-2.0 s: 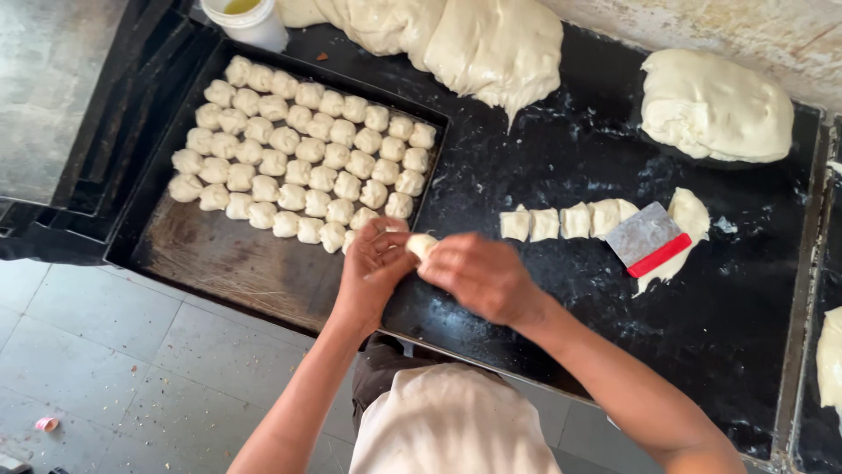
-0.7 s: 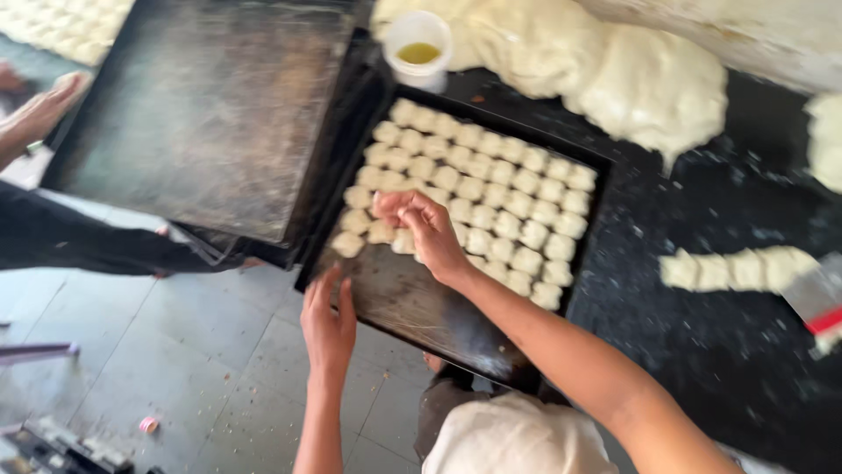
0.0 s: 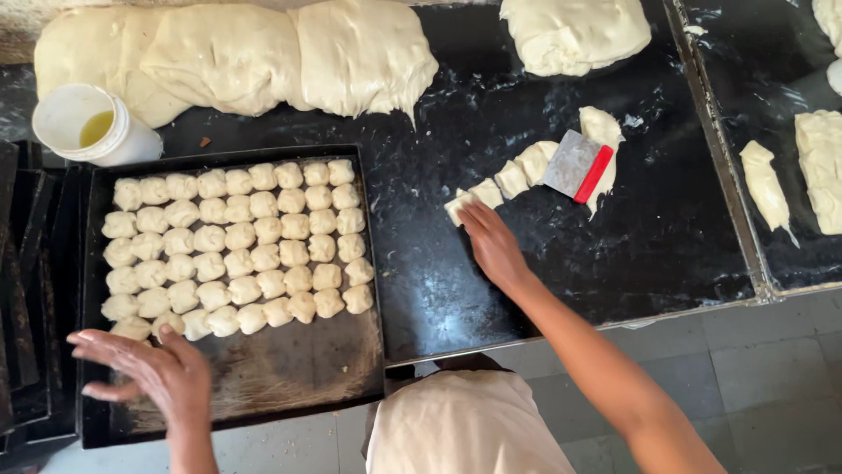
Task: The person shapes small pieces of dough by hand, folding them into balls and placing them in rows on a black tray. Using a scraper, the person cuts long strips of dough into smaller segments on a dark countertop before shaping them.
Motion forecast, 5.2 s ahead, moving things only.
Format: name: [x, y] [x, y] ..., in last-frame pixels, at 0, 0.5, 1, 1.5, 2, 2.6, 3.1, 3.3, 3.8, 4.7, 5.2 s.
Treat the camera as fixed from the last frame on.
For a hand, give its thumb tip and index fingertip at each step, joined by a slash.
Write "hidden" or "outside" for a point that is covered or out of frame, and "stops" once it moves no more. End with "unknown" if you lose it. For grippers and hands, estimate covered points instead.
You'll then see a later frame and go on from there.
small dough piece: [460, 208] [435, 231] [431, 232] [436, 235] [448, 234] [450, 245] [357, 302] [272, 353] [232, 351] [168, 349] [168, 349]
small dough piece: [487, 194] [487, 194] [487, 194] [487, 194] [487, 194] [487, 194] [487, 194] [487, 194] [487, 194] [373, 234] [380, 243]
left hand: [170, 331]/[98, 326] [436, 246]/[435, 211] [436, 238]/[429, 216] [447, 241]/[442, 224] [465, 243]/[457, 230] [455, 259]/[447, 217] [324, 362]/[267, 326] [258, 419]/[197, 408] [191, 360]/[162, 344] [394, 235]/[378, 206] [409, 241]/[387, 220]
right hand: [473, 224]/[459, 207] [454, 223]/[450, 210] [478, 251]/[464, 228] [486, 261]/[470, 246] [476, 224]/[471, 215] [464, 243]/[440, 211] [347, 306]/[325, 307] [246, 314]/[243, 360] [257, 258]/[253, 262] [427, 106]/[426, 85] [453, 161]/[444, 161]

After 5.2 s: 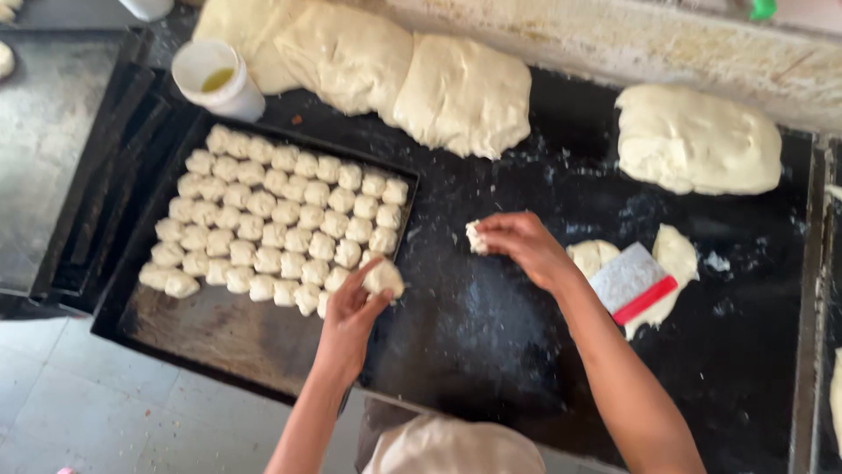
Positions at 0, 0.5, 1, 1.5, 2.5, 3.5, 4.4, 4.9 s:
small dough piece: [383, 278] [443, 287] [423, 298] [361, 289] [231, 317] [189, 294] stops
small dough piece: [545, 267] [545, 267] [545, 267] [545, 267] [545, 267] [542, 255] [362, 322] [425, 306]
left hand: [392, 295]/[386, 265] [444, 305]/[454, 274] [426, 321]/[423, 299] [358, 306]/[363, 277] [236, 333]/[255, 299] [240, 261]/[233, 241] [357, 341]/[354, 302] [415, 314]/[417, 295]
right hand: [481, 235]/[474, 231] [463, 312]/[456, 289] [441, 300]/[441, 274] [365, 331]/[359, 320] [218, 344]/[218, 298] [533, 273]/[534, 256] [470, 150]/[472, 136] [450, 316]/[445, 294]

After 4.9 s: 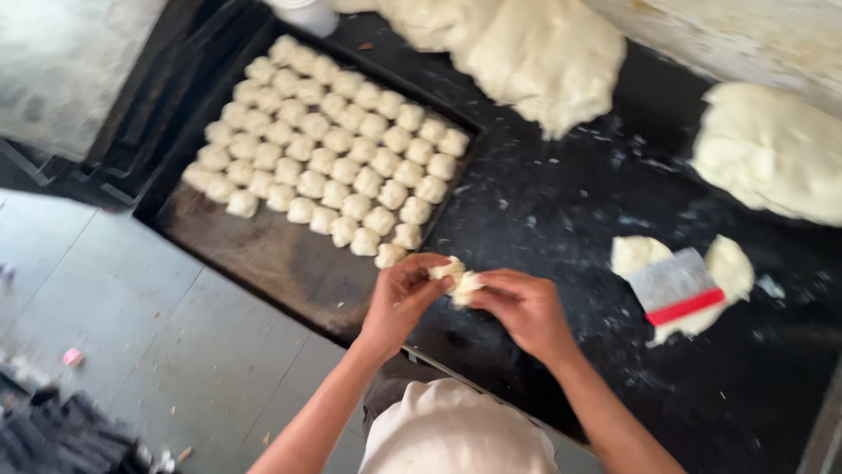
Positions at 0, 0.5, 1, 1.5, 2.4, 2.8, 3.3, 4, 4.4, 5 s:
small dough piece: [455, 279] [520, 296] [451, 292] [431, 279] [471, 263] [431, 240] [412, 258] [279, 257] [268, 222] [268, 222]
tiny dough scrap: hidden hidden hidden hidden hidden [439, 352] [529, 243] stops
left hand: [448, 284]/[452, 266] [506, 315]/[521, 296] [449, 300]/[463, 284] [414, 304]/[425, 281] [449, 265]/[463, 243] [436, 239]/[438, 218] [393, 264]/[416, 242] [232, 253]/[266, 222] [225, 220]/[228, 198] [305, 211]/[285, 172]
right hand: [480, 294]/[479, 271] [522, 343]/[534, 327] [463, 316]/[464, 302] [435, 295]/[439, 266] [467, 306]/[470, 289] [454, 338]/[452, 332] [398, 292]/[391, 275] [244, 273]/[250, 238] [292, 212]/[288, 191] [576, 287]/[594, 269]

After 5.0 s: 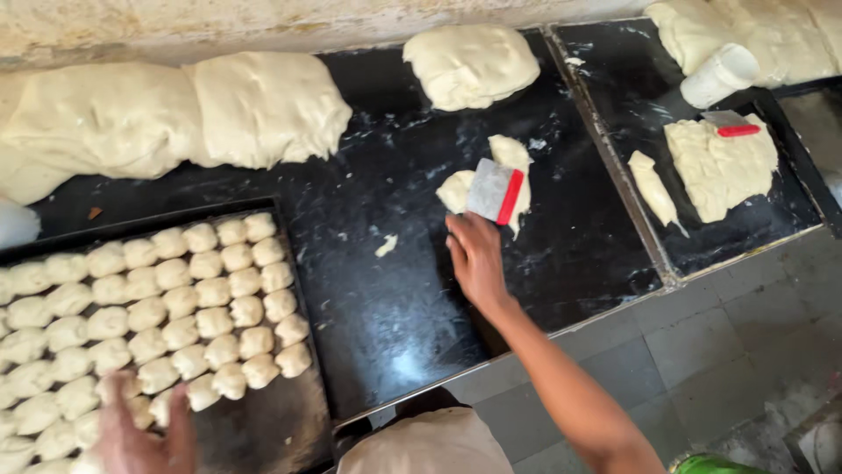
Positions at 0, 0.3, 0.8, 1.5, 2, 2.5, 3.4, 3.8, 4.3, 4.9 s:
small dough piece: [455, 192] [449, 182] [362, 249] [396, 261] [452, 333] [355, 333] [247, 367] [224, 396] [234, 418] [207, 421]
left hand: [196, 390]/[140, 379] [395, 312]/[389, 287] [371, 253]/[360, 229] [395, 274]/[397, 243] [355, 281]/[350, 276] [348, 336]/[334, 332] [199, 433]/[201, 385] [172, 436]/[159, 407] [199, 473]/[210, 426] [165, 471]/[147, 441]
right hand: [450, 243]/[448, 222] [463, 189]/[448, 169] [417, 247]/[401, 232] [412, 256]/[404, 219] [458, 315]/[455, 311] [370, 353]/[363, 339] [220, 400]/[204, 371] [218, 451]/[194, 449] [187, 473]/[170, 423] [196, 416]/[185, 398]

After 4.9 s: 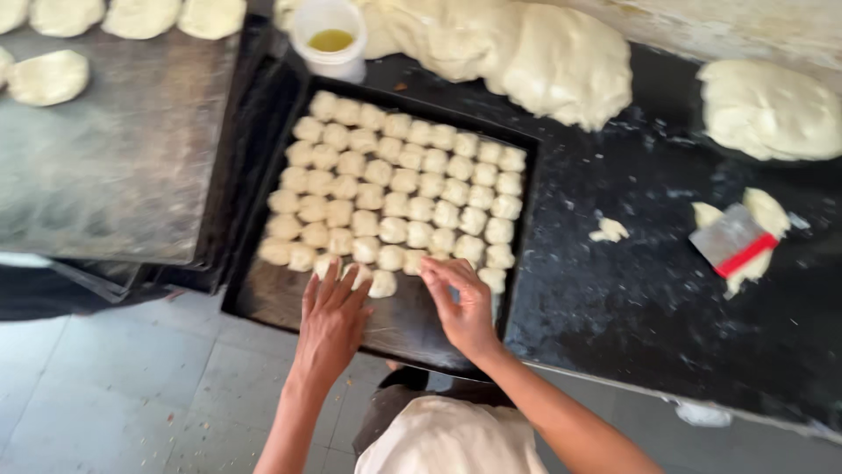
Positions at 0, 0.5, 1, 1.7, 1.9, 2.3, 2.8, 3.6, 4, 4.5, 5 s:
metal dough scraper with red handle: [733, 240] [733, 240] [773, 234] [716, 204] [716, 204] [716, 204] [716, 204] [655, 209] [673, 242] [649, 225] [716, 241]
long dough strip: [767, 224] [767, 224] [767, 224] [758, 246] [719, 272] [692, 274] [683, 257] [648, 259] [686, 267] [655, 257] [655, 257]
tiny dough scrap: [608, 230] [616, 232] [631, 177] stops
left hand: [362, 304]/[363, 275] [478, 285]/[471, 241] [597, 285]/[602, 262] [688, 296]/[703, 270] [676, 294]/[684, 273] [668, 279]/[678, 257] [647, 269]/[637, 254] [574, 266]/[577, 248] [576, 270]/[569, 254] [567, 271]/[557, 253] [567, 268]/[563, 248]
right hand: [423, 278]/[419, 259] [613, 240]/[622, 228] [748, 260]/[760, 224] [760, 222]/[792, 211] [694, 309]/[713, 292] [730, 286]/[724, 259] [674, 286]/[710, 240] [650, 229]/[689, 192] [680, 228]/[701, 200] [650, 223]/[674, 206] [724, 225]/[742, 218]

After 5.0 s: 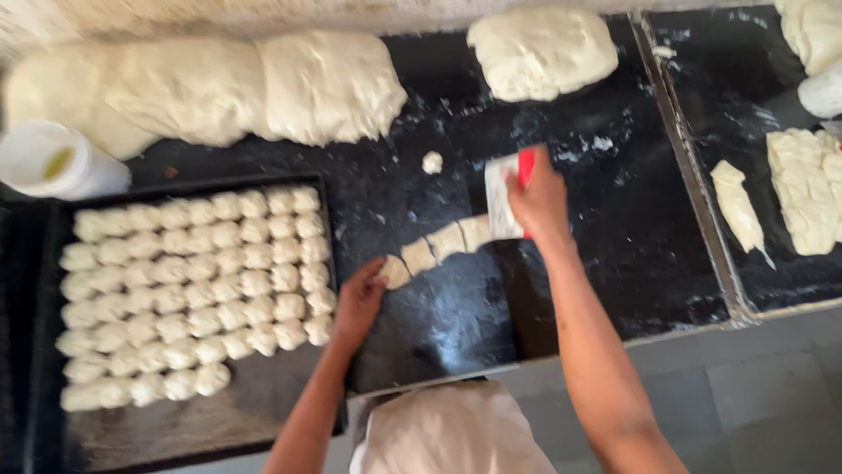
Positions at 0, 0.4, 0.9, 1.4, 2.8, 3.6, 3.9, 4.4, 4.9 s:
metal dough scraper with red handle: [509, 195] [570, 181] [560, 220] [550, 230] stops
small dough piece: [392, 273] [400, 264] [391, 259] [346, 291] [258, 288] [273, 345] [209, 395] [193, 376] [228, 373]
small dough piece: [418, 255] [418, 255] [418, 255] [418, 255] [418, 255] [418, 255] [418, 255] [409, 245] [367, 257]
left hand: [385, 275]/[380, 255] [402, 280]/[392, 269] [376, 271]/[374, 265] [347, 296]/[339, 280] [264, 281]/[264, 260] [298, 342]/[287, 299] [171, 409]/[146, 378] [218, 383]/[209, 349] [354, 266]/[354, 242]
right hand: [505, 178]/[520, 165] [568, 169]/[585, 154] [555, 201]/[579, 178] [384, 318]/[365, 298] [317, 326]/[317, 315] [288, 337]/[266, 294] [233, 408]/[201, 387] [373, 278]/[373, 259] [404, 211]/[408, 174]

